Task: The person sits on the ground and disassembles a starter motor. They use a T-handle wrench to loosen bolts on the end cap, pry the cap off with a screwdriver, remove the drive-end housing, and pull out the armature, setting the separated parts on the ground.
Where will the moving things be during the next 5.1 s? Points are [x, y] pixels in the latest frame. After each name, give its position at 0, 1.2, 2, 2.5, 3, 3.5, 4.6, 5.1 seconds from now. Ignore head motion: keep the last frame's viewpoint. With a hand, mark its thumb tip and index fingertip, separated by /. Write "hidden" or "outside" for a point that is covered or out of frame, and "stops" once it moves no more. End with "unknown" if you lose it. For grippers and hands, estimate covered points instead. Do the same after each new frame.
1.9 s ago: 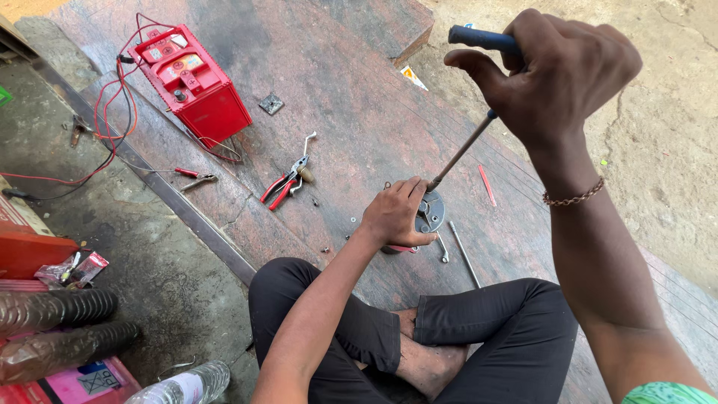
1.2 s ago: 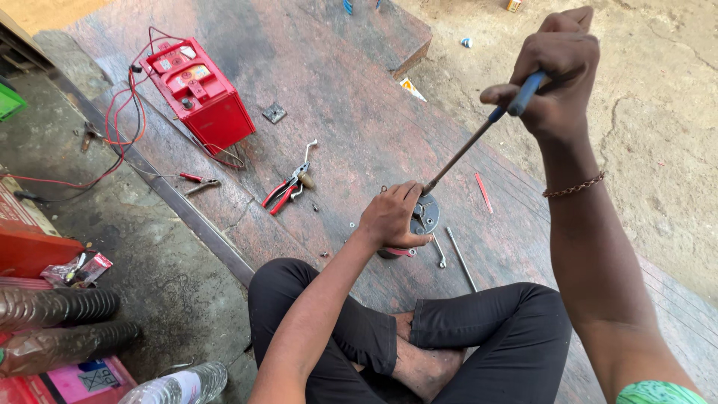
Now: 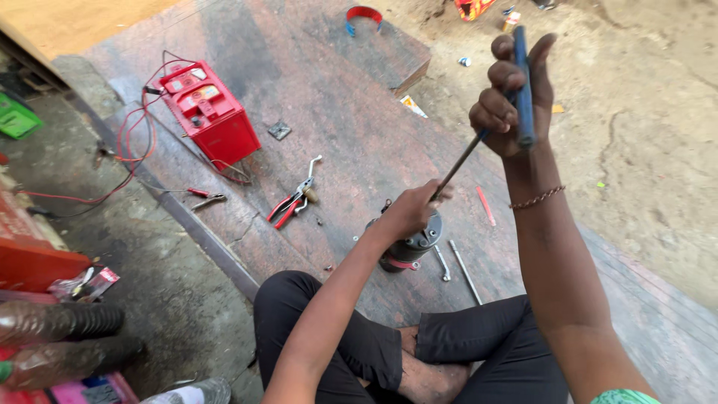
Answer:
blue T-handle wrench: [481, 136] [485, 136] [453, 140] [500, 144] [464, 157] [491, 158] [483, 137] [480, 147]
left hand: [437, 201]/[448, 187] [429, 203]/[433, 191] [422, 205]/[431, 192] [427, 204]/[429, 183] [421, 204]/[424, 198] [428, 201]/[425, 200] [425, 202]/[432, 182] [425, 204]/[433, 186]
right hand: [558, 41]/[515, 63] [451, 176]/[450, 168] [427, 191]/[433, 185] [430, 188]/[436, 176] [421, 189]/[427, 166] [430, 187]/[432, 178] stops

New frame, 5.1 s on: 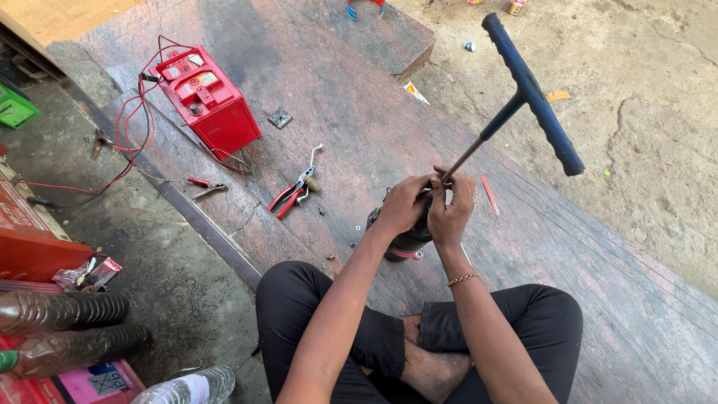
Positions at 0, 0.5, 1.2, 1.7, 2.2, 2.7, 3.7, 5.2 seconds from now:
blue T-handle wrench: [486, 134] [513, 126] [482, 134] [470, 184] [491, 133] [496, 110] [441, 147] [485, 133]
left hand: [428, 192]/[436, 174] [437, 192]/[427, 181] [436, 188]/[427, 180] [429, 195]/[432, 192] [435, 193]/[440, 184] [438, 181]/[429, 184] [435, 181]/[433, 175] [437, 190]/[438, 172]

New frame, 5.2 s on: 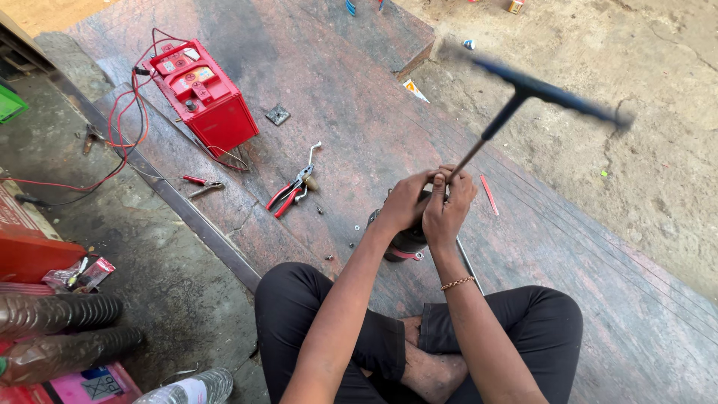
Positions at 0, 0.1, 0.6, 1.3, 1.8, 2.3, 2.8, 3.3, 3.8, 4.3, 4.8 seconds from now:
blue T-handle wrench: [488, 134] [490, 142] [495, 150] [498, 152] [479, 172] [495, 119] [492, 124] [496, 123] [518, 135] [579, 195] [562, 206]
left hand: [437, 190]/[439, 173] [437, 191]/[442, 178] [439, 189]/[438, 183] [439, 185]/[433, 181] [434, 191]/[437, 186] [438, 189]/[439, 175] [440, 189]/[440, 172] [440, 191]/[430, 173] [440, 192]/[439, 183] [441, 197]/[440, 181] [439, 191]/[437, 188]
right hand: [437, 175]/[433, 175] [437, 175]/[434, 170] [437, 173]/[439, 158] [435, 175]/[433, 169] [436, 174]/[437, 169] [439, 174]/[436, 169] [438, 174]/[436, 172] [441, 175]/[438, 169] [444, 174]/[442, 166] [473, 185]/[458, 177] [528, 215]/[512, 220]

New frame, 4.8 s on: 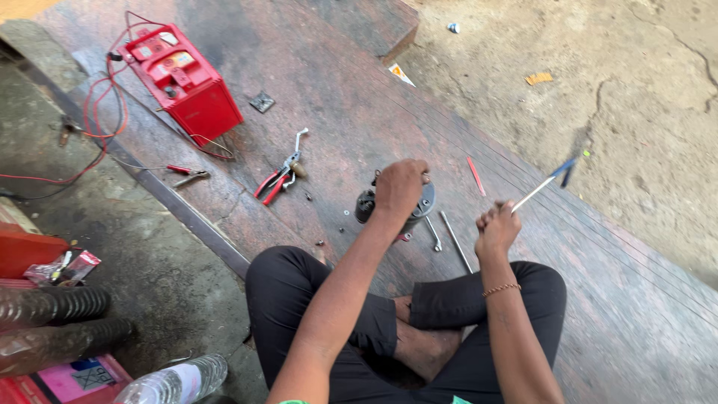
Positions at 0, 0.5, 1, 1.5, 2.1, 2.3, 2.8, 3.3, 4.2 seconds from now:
blue T-handle wrench: [545, 183] [491, 210] [486, 216] [479, 218] stops
left hand: [426, 173]/[425, 170] [415, 177]/[416, 172] [402, 180]/[409, 180] [415, 181]/[419, 180] [418, 184]/[421, 185] [423, 188]/[424, 188] [375, 148]/[386, 142] [322, 225]/[334, 225] [400, 238]/[397, 169]
right hand: [514, 194]/[498, 199] [472, 215]/[459, 224] [470, 219]/[459, 230] [432, 241]/[456, 240] [425, 238]/[459, 229] [424, 237]/[456, 229] [421, 237]/[450, 233] [415, 241]/[434, 235] [409, 244]/[418, 239]

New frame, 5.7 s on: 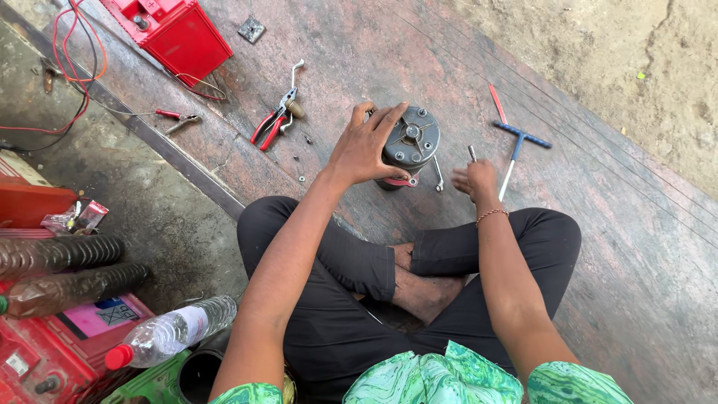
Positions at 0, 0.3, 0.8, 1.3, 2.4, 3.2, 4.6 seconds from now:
blue T-handle wrench: [510, 166] [525, 167] stops
silver T-handle wrench with black crossbar: [473, 158] [491, 173] [491, 139] [492, 176] [454, 213] [444, 212] [447, 214]
right hand: [466, 152]/[465, 153] [465, 126]/[486, 125] [521, 189]/[490, 193] [476, 233]/[469, 218] [458, 248]/[446, 266] [450, 250]/[442, 269] [440, 250]/[434, 266]

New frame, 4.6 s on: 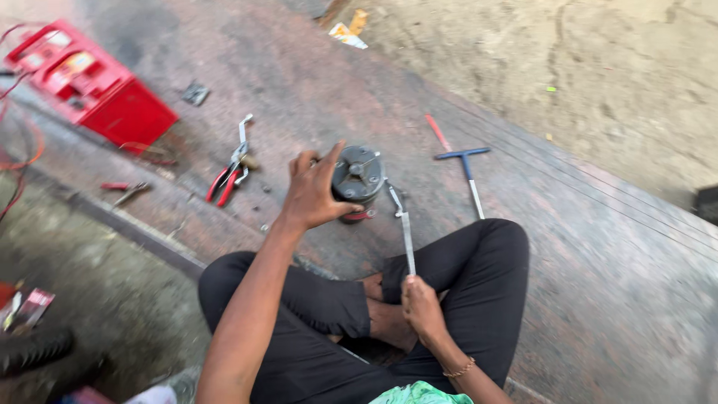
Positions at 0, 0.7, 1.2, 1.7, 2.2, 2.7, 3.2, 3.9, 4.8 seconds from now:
silver T-handle wrench with black crossbar: [407, 239] [405, 233] [403, 228] [404, 228] [404, 227] stops

